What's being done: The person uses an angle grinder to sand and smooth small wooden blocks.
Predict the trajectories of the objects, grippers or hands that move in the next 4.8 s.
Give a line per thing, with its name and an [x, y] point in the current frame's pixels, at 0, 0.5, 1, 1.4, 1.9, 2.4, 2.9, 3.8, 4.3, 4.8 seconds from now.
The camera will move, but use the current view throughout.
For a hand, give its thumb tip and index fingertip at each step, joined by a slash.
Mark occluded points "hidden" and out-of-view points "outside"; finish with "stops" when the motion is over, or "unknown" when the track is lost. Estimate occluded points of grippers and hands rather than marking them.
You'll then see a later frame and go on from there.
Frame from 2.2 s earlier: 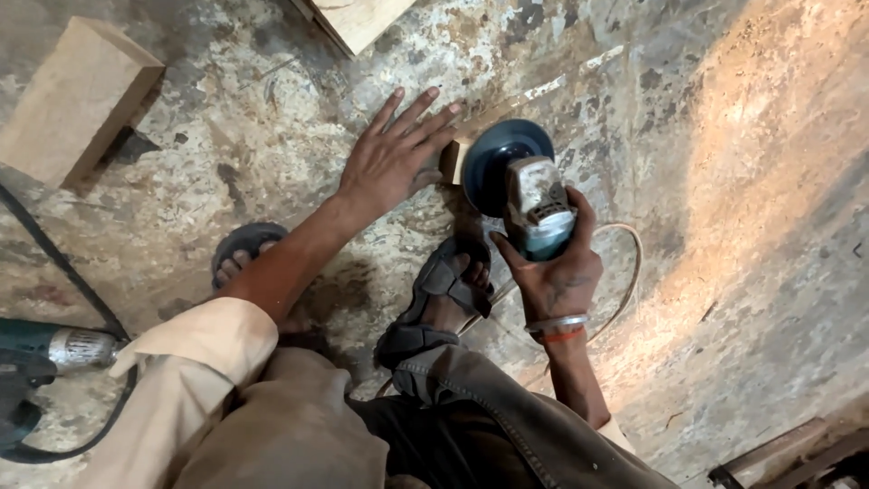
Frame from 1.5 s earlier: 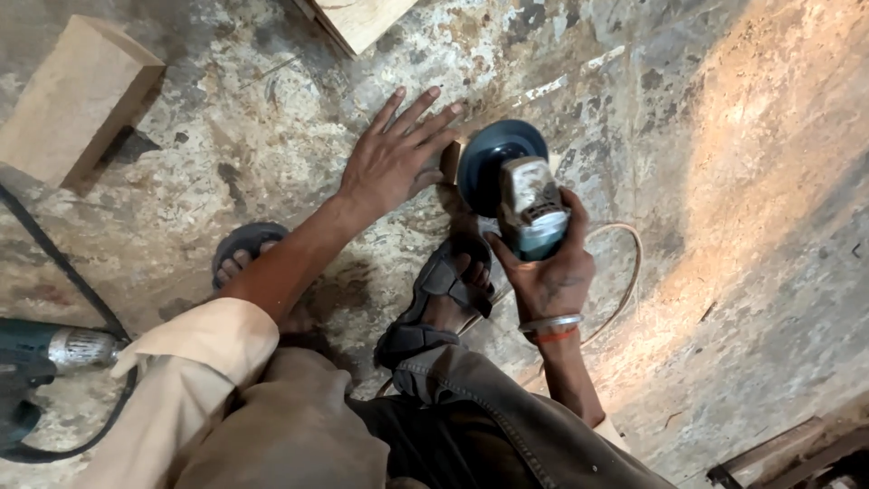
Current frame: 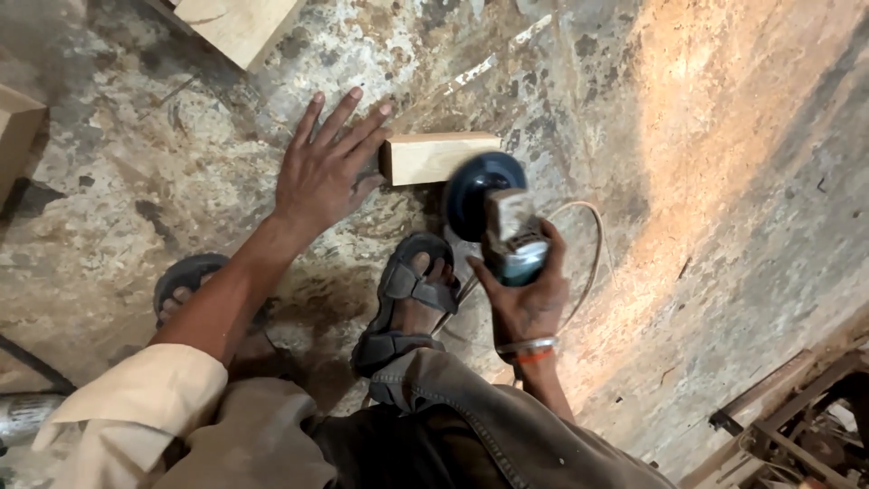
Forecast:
angle grinder: [505, 228] [544, 233] [554, 232] [485, 213] [444, 196] [476, 213] [477, 195] [517, 226] [506, 203] [506, 229]
pale wooden block: [441, 158] [428, 157] [424, 171] [432, 153] [453, 155] [426, 157] [425, 157] [442, 159] [438, 159] [449, 159]
right hand: [475, 258]/[549, 220] [504, 258]/[573, 229] [514, 255]/[589, 231] [456, 252]/[523, 202] [421, 239]/[484, 177] [445, 247]/[512, 196] [441, 238]/[507, 179] [477, 257]/[545, 214] [478, 240]/[547, 195] [477, 262]/[548, 225]

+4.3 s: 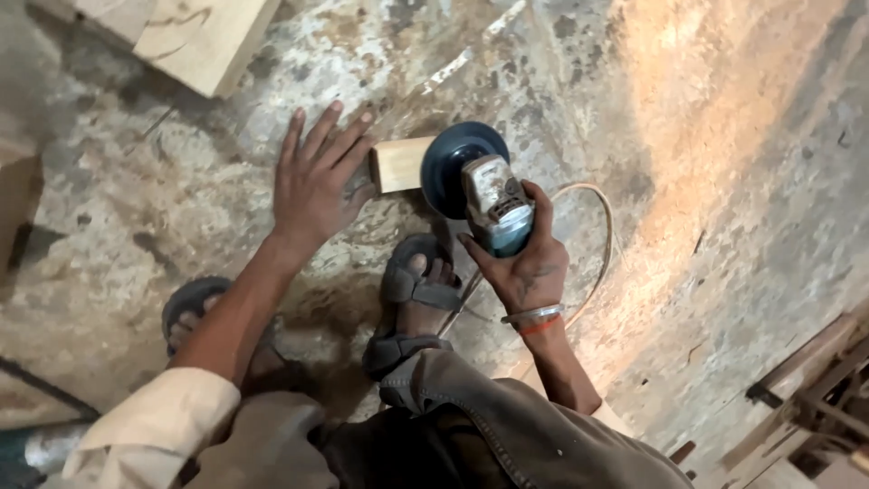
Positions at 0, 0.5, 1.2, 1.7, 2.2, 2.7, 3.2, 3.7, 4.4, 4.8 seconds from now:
angle grinder: [489, 198] [495, 223] [568, 247] [535, 236] [440, 233] [467, 228] [421, 214] [475, 232] [508, 226] [487, 211]
pale wooden block: [418, 162] [429, 160] [423, 168] [416, 184] [412, 178] [411, 178] [431, 173] [410, 179] [424, 177] [414, 178]
left hand: [369, 192]/[371, 142] [370, 191]/[372, 146] [360, 189]/[367, 149] [361, 206]/[363, 162] [359, 210]/[359, 159] [362, 210]/[360, 158] [359, 209]/[361, 156] [365, 211]/[361, 159] [365, 206]/[369, 158] [358, 207]/[361, 157]
right hand: [466, 239]/[530, 184] [470, 261]/[537, 214] [523, 273]/[596, 242] [496, 266]/[567, 228] [423, 275]/[478, 212] [432, 270]/[490, 213] [404, 262]/[458, 194] [444, 269]/[507, 218] [473, 261]/[539, 214] [455, 251]/[520, 201]

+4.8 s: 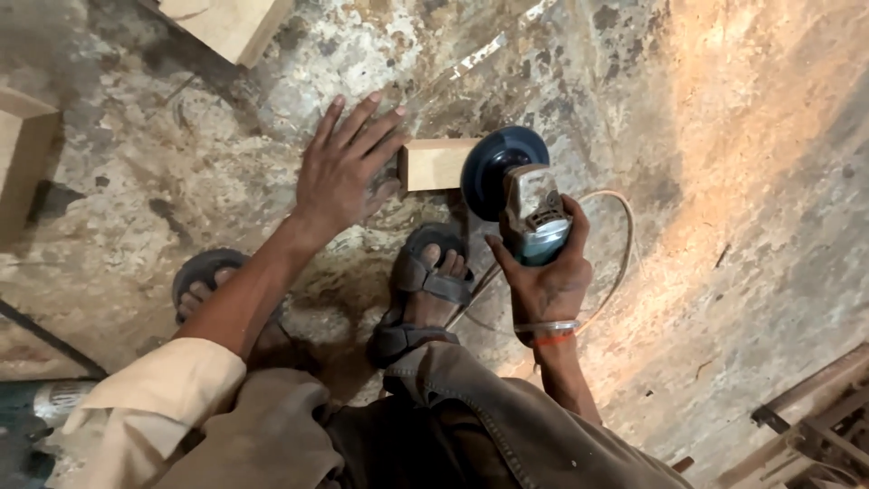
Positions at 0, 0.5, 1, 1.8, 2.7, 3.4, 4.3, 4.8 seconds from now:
angle grinder: [527, 204] [492, 210] [480, 208] [464, 201] [585, 286] [572, 245] [554, 263] [544, 274]
pale wooden block: [451, 163] [435, 162] [430, 164] [428, 164] [419, 194] [424, 234] [425, 238] [357, 271]
left hand: [390, 187]/[400, 136] [389, 186]/[396, 136] [389, 188]/[392, 136] [384, 193]/[389, 136] [363, 224]/[360, 168] [379, 272]/[394, 222] [395, 272]/[392, 226] [333, 300]/[350, 265]
right hand: [488, 242]/[563, 197] [461, 252]/[527, 197] [456, 247]/[525, 192] [444, 247]/[509, 186] [550, 296]/[613, 270] [608, 253]/[554, 232] [593, 278]/[543, 257] [584, 278]/[542, 259]

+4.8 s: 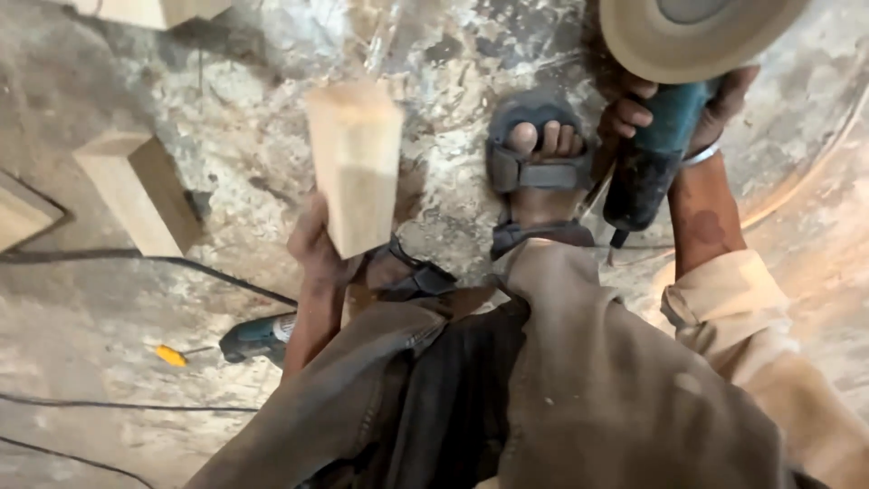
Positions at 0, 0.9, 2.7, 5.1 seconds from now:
angle grinder: [676, 88] [662, 103] [654, 61] hidden
pale wooden block: [354, 166] [329, 185] [74, 216] [62, 213]
left hand: [322, 201]/[357, 162] [314, 251]/[366, 182] [91, 256]/outside outside
right hand: [768, 65]/[667, 63] [742, 80]/[645, 73] [723, 55]/[625, 42] unknown

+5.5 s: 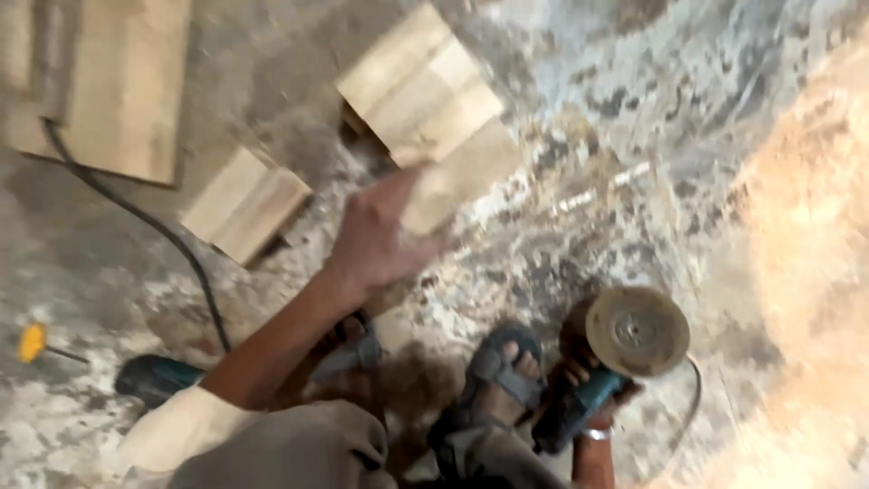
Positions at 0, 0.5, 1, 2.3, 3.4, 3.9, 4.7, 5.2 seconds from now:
angle grinder: [611, 367] [628, 421] [673, 417] [529, 320] [513, 328] [539, 326] [553, 335] [581, 347]
wooden block with orange grain: [462, 177] [501, 286] [522, 275] [502, 276] [514, 275] [514, 274] [529, 271] [523, 271]
left hand: [442, 220]/[423, 156] [469, 304]/[484, 256] [472, 298]/[489, 238] [463, 300]/[488, 237] [445, 267]/[487, 237] [468, 301]/[495, 239] [476, 293]/[508, 237] [471, 291]/[505, 236]
right hand: [646, 388]/[598, 344] [673, 441]/[621, 389] [718, 460]/[666, 394] [497, 352]/[562, 311] [487, 364]/[554, 324] [510, 356]/[580, 322] [532, 367]/[597, 333] [548, 374]/[616, 345]

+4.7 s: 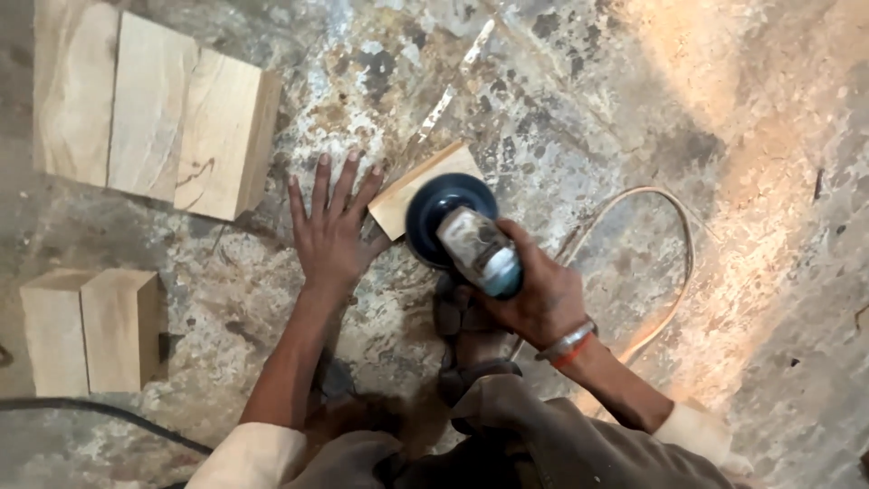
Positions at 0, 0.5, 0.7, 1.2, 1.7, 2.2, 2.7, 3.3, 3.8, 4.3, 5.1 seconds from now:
angle grinder: [470, 242] [506, 235] [454, 246] [477, 236] [457, 209] [438, 241] [563, 228] [504, 233] [408, 229] [420, 225] [403, 225]
wooden block with orange grain: [424, 189] [420, 192] [420, 187] [411, 195] [410, 200] [425, 187] [419, 190] [405, 188] stops
left hand: [391, 242]/[379, 169] [387, 242]/[376, 171] [386, 240]/[373, 173] [388, 245]/[367, 174] [395, 247]/[373, 171] [395, 243]/[378, 172] [389, 243]/[369, 182] [376, 236]/[352, 187] stops
right hand: [469, 284]/[508, 214] [490, 279]/[536, 213] [459, 293]/[491, 222] [466, 279]/[507, 211] [447, 259]/[483, 186] [438, 285]/[473, 215] [529, 267]/[592, 209] [483, 277]/[533, 209] [411, 278]/[431, 201] [418, 273]/[444, 197] [407, 270]/[427, 197]

